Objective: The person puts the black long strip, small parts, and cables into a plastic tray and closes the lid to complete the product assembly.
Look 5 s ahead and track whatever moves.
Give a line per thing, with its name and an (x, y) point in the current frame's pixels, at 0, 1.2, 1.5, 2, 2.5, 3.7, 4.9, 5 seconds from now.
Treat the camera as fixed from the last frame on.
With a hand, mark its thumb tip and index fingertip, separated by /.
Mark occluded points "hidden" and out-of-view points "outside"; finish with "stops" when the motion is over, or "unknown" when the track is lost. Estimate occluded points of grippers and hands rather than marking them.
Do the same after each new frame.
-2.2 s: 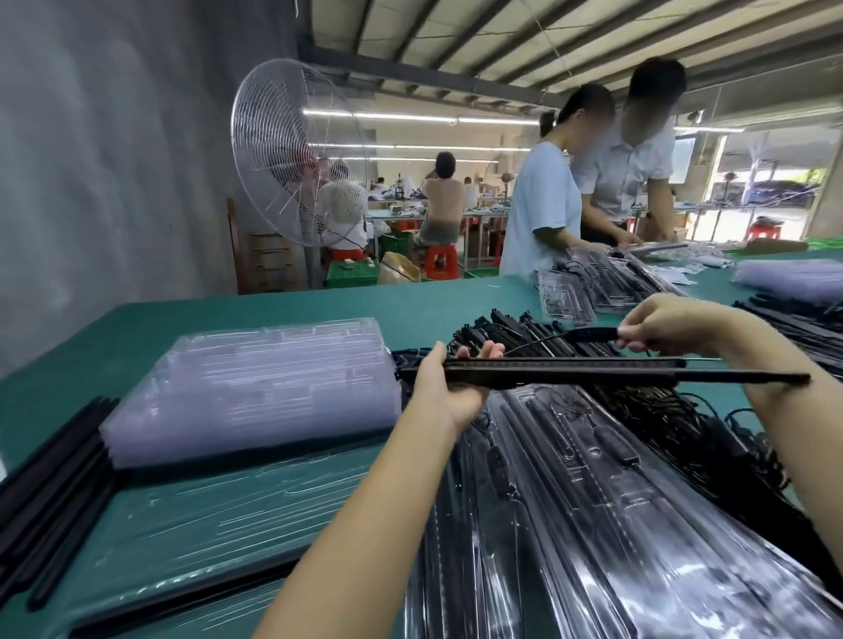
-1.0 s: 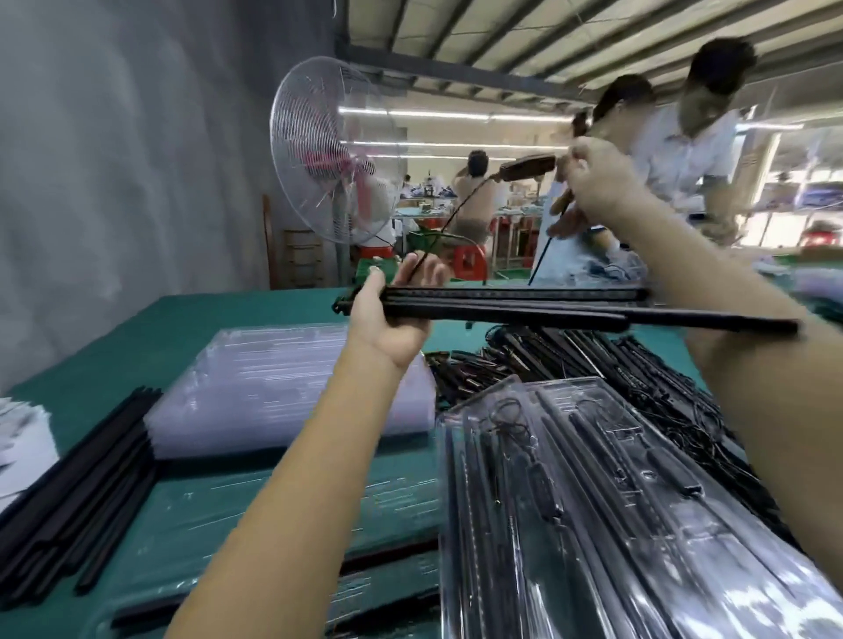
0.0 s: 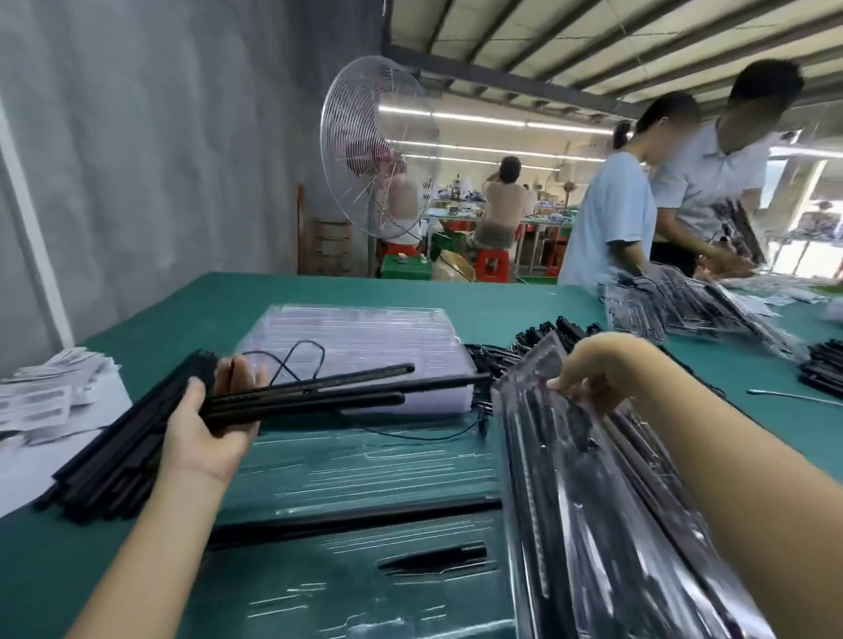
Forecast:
black folding light bar with cable: (323, 397) (328, 444) (317, 435) (309, 511) (308, 546) (329, 555) (293, 469) (301, 492)
clear plastic pack with black parts: (599, 507) (645, 465) (593, 476) stops
left hand: (202, 373)/(225, 362) (229, 387)/(256, 387) (217, 390)/(248, 387) (183, 488)/(196, 491) (205, 543)/(187, 536) (197, 532)/(222, 507) (205, 454)/(220, 482) (210, 487)/(219, 489)
right hand: (555, 394)/(574, 396) (625, 374)/(638, 364) (368, 439)/(375, 422) (393, 503)/(387, 508) (391, 536)/(393, 534) (347, 516)/(378, 506) (363, 469)/(374, 454) (369, 495)/(373, 479)

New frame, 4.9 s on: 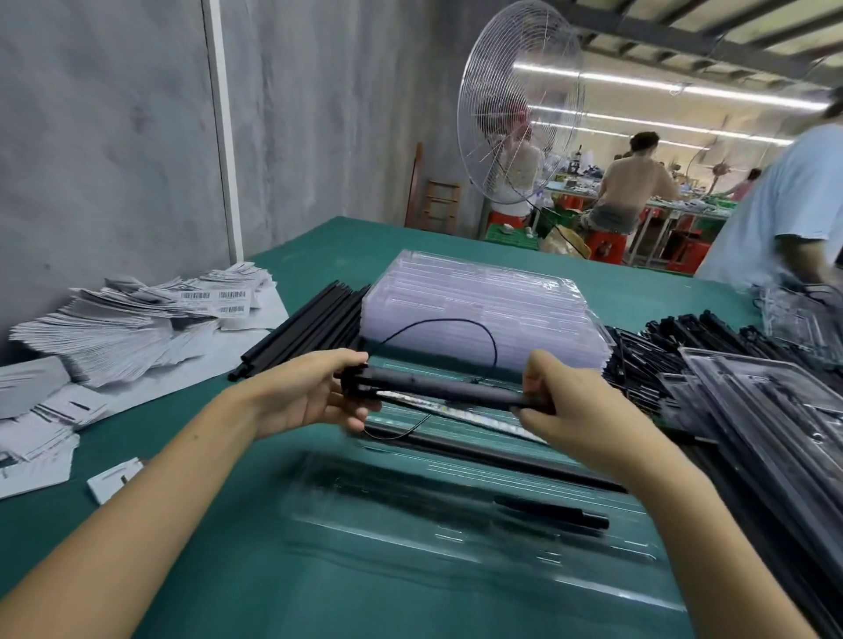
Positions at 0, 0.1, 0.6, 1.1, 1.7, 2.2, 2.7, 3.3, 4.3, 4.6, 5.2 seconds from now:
black folding light bar with cable: (448, 393) (451, 415) (450, 478) (458, 483) (471, 493) (476, 489) (475, 486) (474, 482) (470, 482) (470, 481) (471, 489)
left hand: (374, 362)/(379, 389) (371, 391)/(378, 395) (379, 452)/(387, 440) (372, 461)/(372, 448) (369, 462)/(374, 445) (366, 463)/(380, 442) (368, 462)/(385, 443) (368, 465)/(383, 446) (375, 465)/(390, 439) (368, 458)/(390, 439) (360, 500)/(388, 433)
right hand: (513, 407)/(530, 395) (514, 434)/(525, 419) (500, 502)/(524, 511) (536, 513)/(523, 518) (653, 549)/(646, 534) (566, 488)/(567, 490) (622, 533)/(631, 529) (633, 501)/(618, 490) (570, 467)/(559, 470) (553, 523)/(552, 478) (567, 522)/(561, 479)

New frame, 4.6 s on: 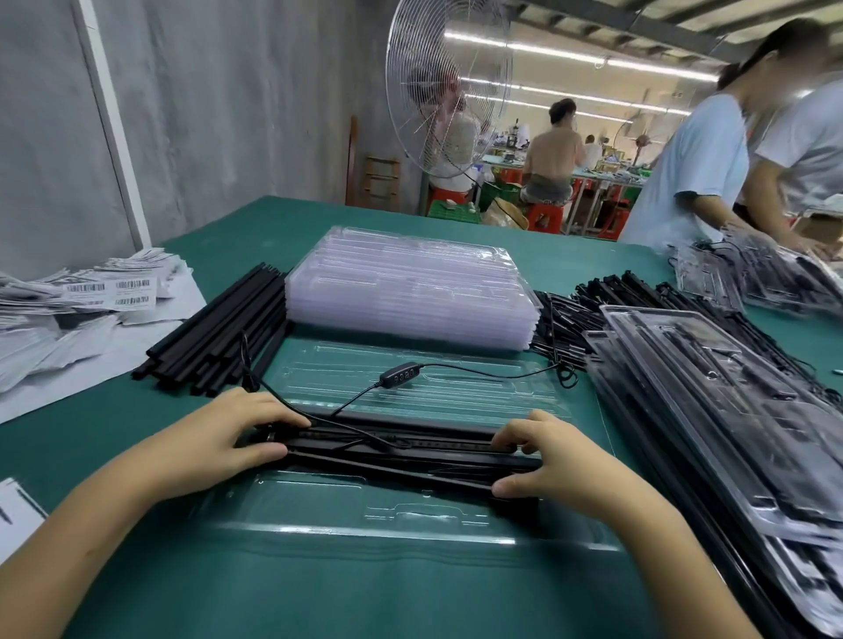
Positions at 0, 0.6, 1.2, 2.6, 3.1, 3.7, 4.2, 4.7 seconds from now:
left hand: (293, 445)/(315, 422) (279, 489)/(310, 416) (286, 432)/(303, 412) (287, 434)/(314, 410) (283, 431)/(313, 410) (288, 427)/(326, 412) (292, 430)/(329, 414) (297, 277)/(308, 323)
right hand: (484, 484)/(484, 441) (497, 481)/(492, 441) (492, 478)/(488, 455) (505, 455)/(491, 452) (502, 449)/(504, 452) (480, 473)/(491, 437) (463, 486)/(480, 422) (462, 480)/(477, 419)

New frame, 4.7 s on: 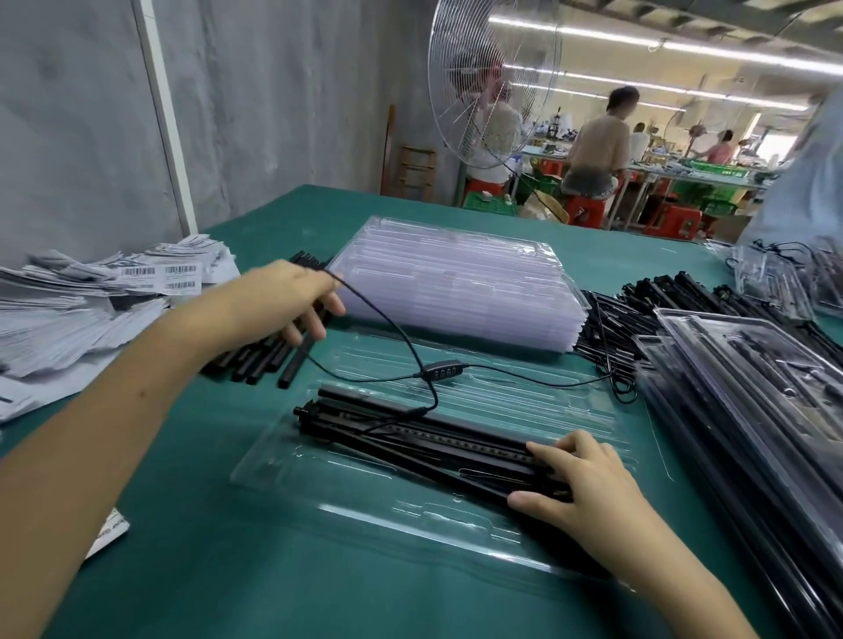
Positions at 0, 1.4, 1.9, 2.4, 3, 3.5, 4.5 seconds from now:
black folding light bar with cable: (435, 451) (450, 456) (458, 467) (460, 462) (453, 459) stops
left hand: (340, 268)/(348, 315) (416, 436)/(422, 429) (411, 450)/(418, 439) (416, 452)/(411, 448) (433, 446)/(411, 436) (429, 442)/(450, 424) (425, 439)/(450, 430)
right hand: (501, 486)/(517, 423) (446, 503)/(453, 408) (350, 527)/(386, 497) (386, 552)/(395, 523) (722, 306)/(699, 283) (622, 385)/(631, 388) (600, 233)/(600, 192)

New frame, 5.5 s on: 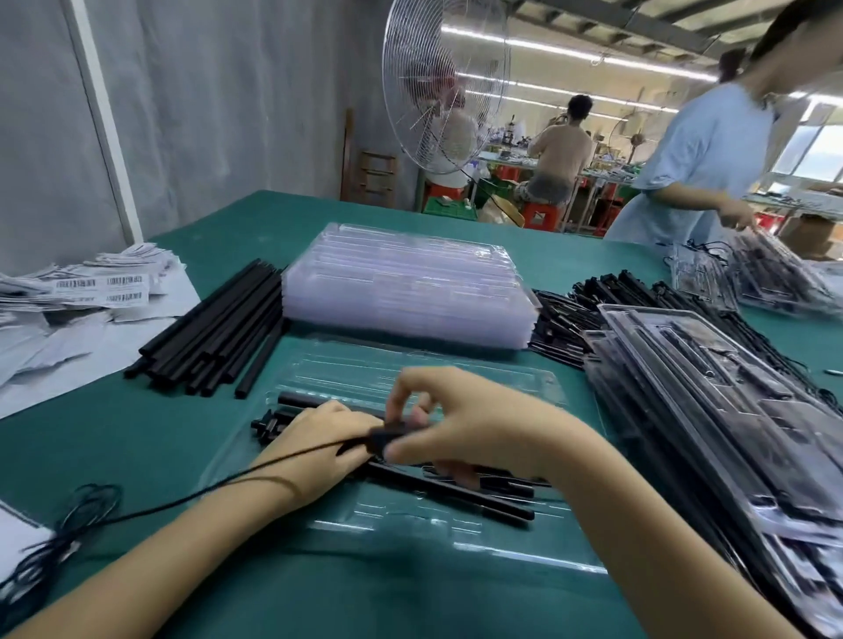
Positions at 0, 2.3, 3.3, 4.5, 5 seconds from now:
black folding light bar with cable: (402, 464) (417, 452) (410, 457) stops
left hand: (381, 443)/(399, 432) (326, 431)/(310, 435) (459, 526)/(450, 512) (457, 507)/(506, 456) (460, 512)/(518, 457)
right hand: (386, 452)/(390, 425) (521, 462)/(481, 443) (676, 525)/(586, 467) (634, 529)/(628, 536) (584, 516)/(526, 465)

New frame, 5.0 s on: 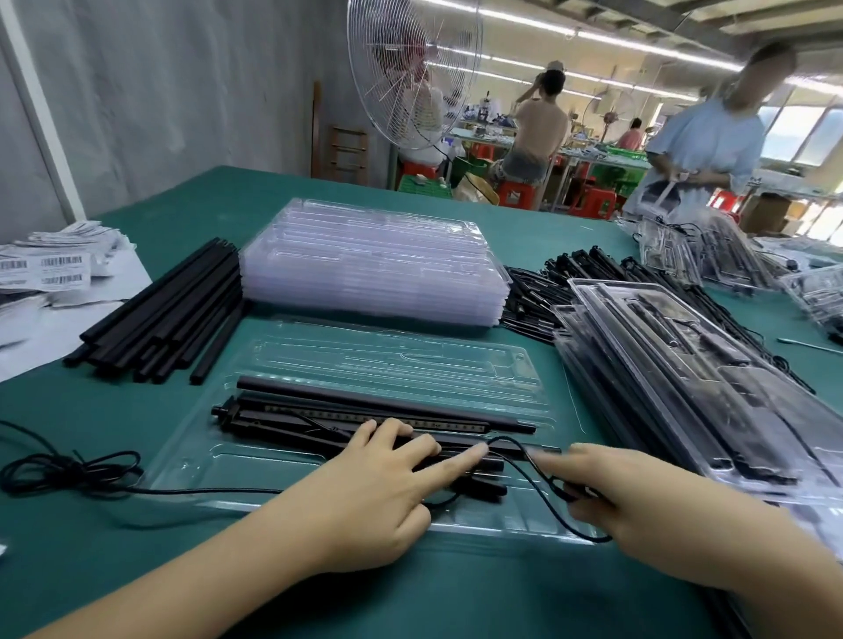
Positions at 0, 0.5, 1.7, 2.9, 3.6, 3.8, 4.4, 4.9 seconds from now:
black folding light bar with cable: (375, 432) (372, 434) (378, 435) (378, 436) (392, 443) (392, 437) (377, 432) (376, 433)
left hand: (428, 490)/(486, 433) (428, 486)/(495, 462) (450, 524)/(491, 476) (459, 544)/(486, 486) (328, 411)/(333, 351) (396, 423)/(390, 373) (477, 461)/(432, 404) (486, 479)/(452, 395)
right hand: (551, 488)/(494, 440) (563, 489)/(514, 486) (512, 507)/(481, 480) (450, 494)/(487, 451) (452, 497)/(463, 408) (453, 494)/(423, 440) (465, 486)/(486, 487) (476, 483)/(478, 447)

